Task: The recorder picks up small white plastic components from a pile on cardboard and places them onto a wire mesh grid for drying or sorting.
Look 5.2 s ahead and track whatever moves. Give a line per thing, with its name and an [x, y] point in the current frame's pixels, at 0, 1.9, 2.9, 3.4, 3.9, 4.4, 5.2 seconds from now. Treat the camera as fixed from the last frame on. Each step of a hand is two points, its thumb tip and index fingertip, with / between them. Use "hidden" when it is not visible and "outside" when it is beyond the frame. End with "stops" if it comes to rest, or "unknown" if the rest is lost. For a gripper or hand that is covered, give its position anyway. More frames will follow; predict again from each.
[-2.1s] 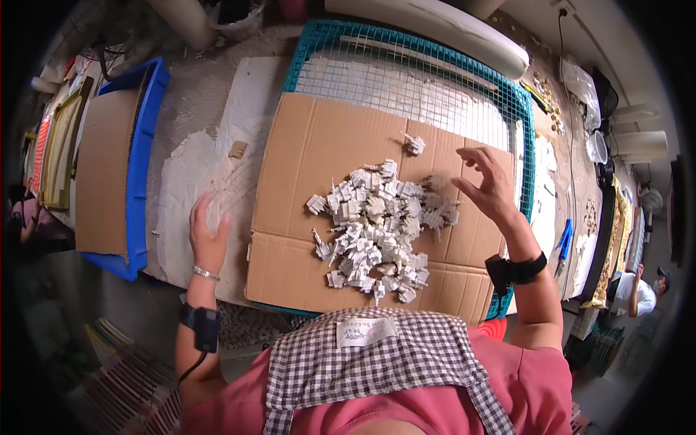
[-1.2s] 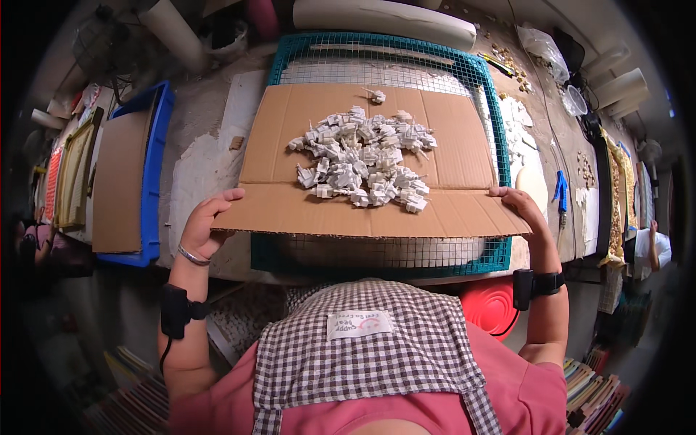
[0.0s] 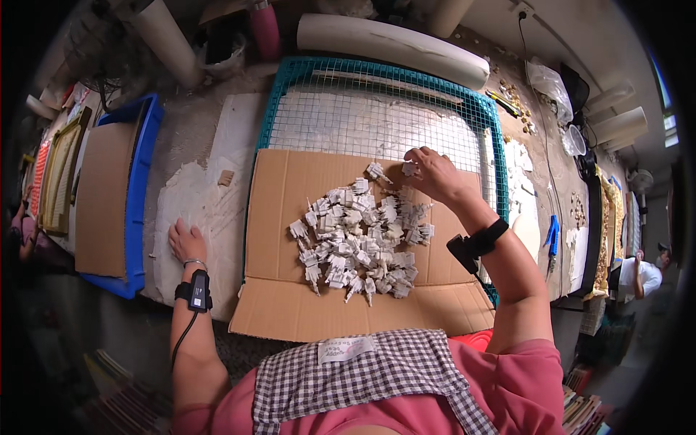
small white plastic component: [410, 169] [353, 49] [303, 85] [300, 91] stops
small white plastic component: [375, 171] [375, 171] [375, 171] [375, 171] [375, 171] [362, 145] [341, 102]
right hand: [411, 177]/[408, 157] [363, 64]/[365, 50] [309, 91]/[310, 79] [308, 101]/[310, 87] [342, 134]/[347, 117] [368, 141]/[374, 137] [348, 113]/[347, 98]

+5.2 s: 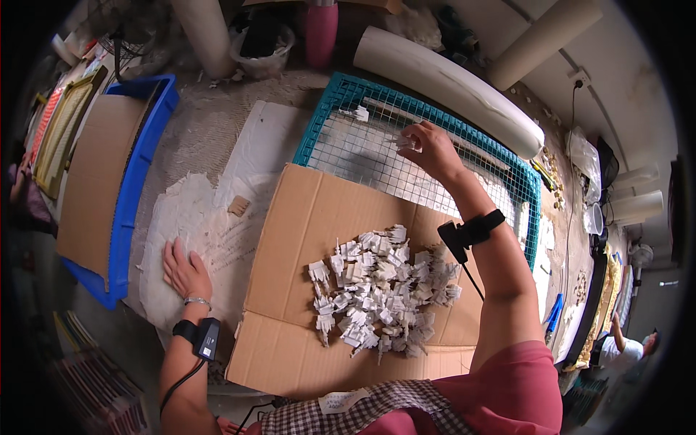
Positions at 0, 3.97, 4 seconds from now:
small white plastic component: [406, 142] [391, 126] [391, 126]
right hand: [402, 152]/[405, 134] [390, 131]/[389, 118] [389, 132]/[389, 119]

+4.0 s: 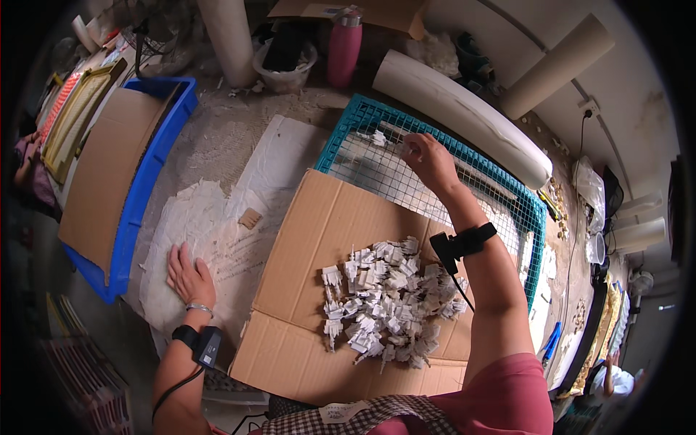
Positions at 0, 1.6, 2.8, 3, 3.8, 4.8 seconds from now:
right hand: [404, 155]/[405, 142] [370, 145]/[372, 127] [397, 156]/[401, 140] [395, 156]/[400, 138] outside outside

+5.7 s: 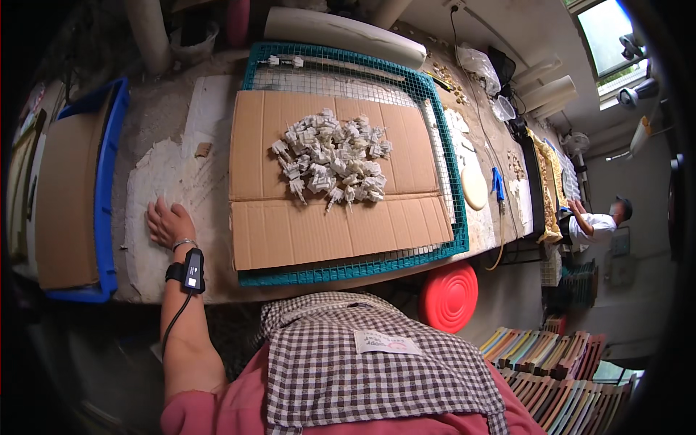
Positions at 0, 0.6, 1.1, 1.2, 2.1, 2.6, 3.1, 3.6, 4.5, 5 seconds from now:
yellow and black utility knives: [439, 82] [439, 82] [439, 82] [439, 82] [439, 82] [439, 82] [438, 81] [470, 93] [468, 216] [460, 218]
left hand: [172, 207]/[158, 198] [173, 209]/[161, 200] [172, 209]/[160, 200] [171, 209]/[159, 200] [171, 211]/[158, 201] [159, 220]/[148, 212] [145, 234]/[133, 229] [145, 232]/[133, 225] [163, 209]/[151, 202] unknown
right hand: [419, 330]/[412, 332] [420, 323]/[414, 326] [422, 323]/[417, 326] [423, 324]/[418, 327] [435, 328]/[432, 331] [459, 134]/[459, 131] [444, 91]/[443, 82] [469, 104]/[461, 101] [458, 241]/[453, 207] [462, 245]/[448, 212]

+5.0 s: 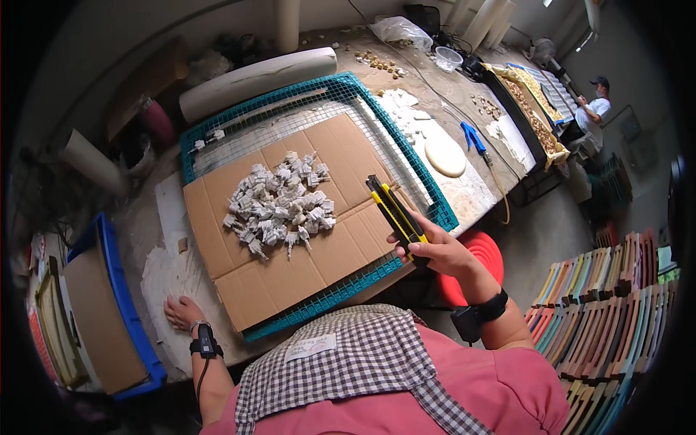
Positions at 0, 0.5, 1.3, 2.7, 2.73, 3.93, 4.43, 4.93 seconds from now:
yellow and black utility knives: [398, 217] [396, 210] [391, 197] [369, 214] [370, 212] [422, 146] hidden hidden
small white plastic component: hidden hidden hidden hidden hidden [296, 168] [293, 146] [244, 115]
right hand: [414, 243]/[396, 210] [408, 221]/[396, 213] [401, 203]/[396, 208] [381, 216]/[376, 221] [381, 214]/[377, 219] [388, 121]/[386, 118] [286, 148]/[285, 145] [240, 118]/[237, 111]

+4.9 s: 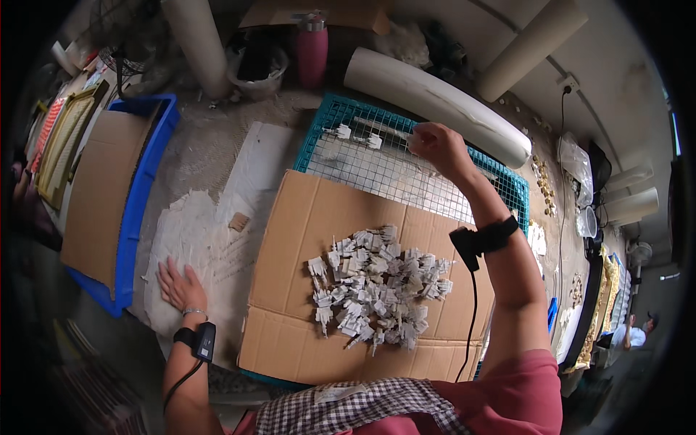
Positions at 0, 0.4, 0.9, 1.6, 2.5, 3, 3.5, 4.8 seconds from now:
small white plastic component: [414, 141] [378, 123] stops
small white plastic component: [388, 233] [388, 233] [388, 233] [388, 233] [395, 212] [409, 135] stops
right hand: [412, 146]/[414, 133] [379, 125]/[381, 114] [381, 133]/[382, 118] [388, 128]/[388, 114] [399, 217]/[395, 201] [408, 137]/[410, 125] [404, 154]/[406, 134] [410, 224]/[420, 196]

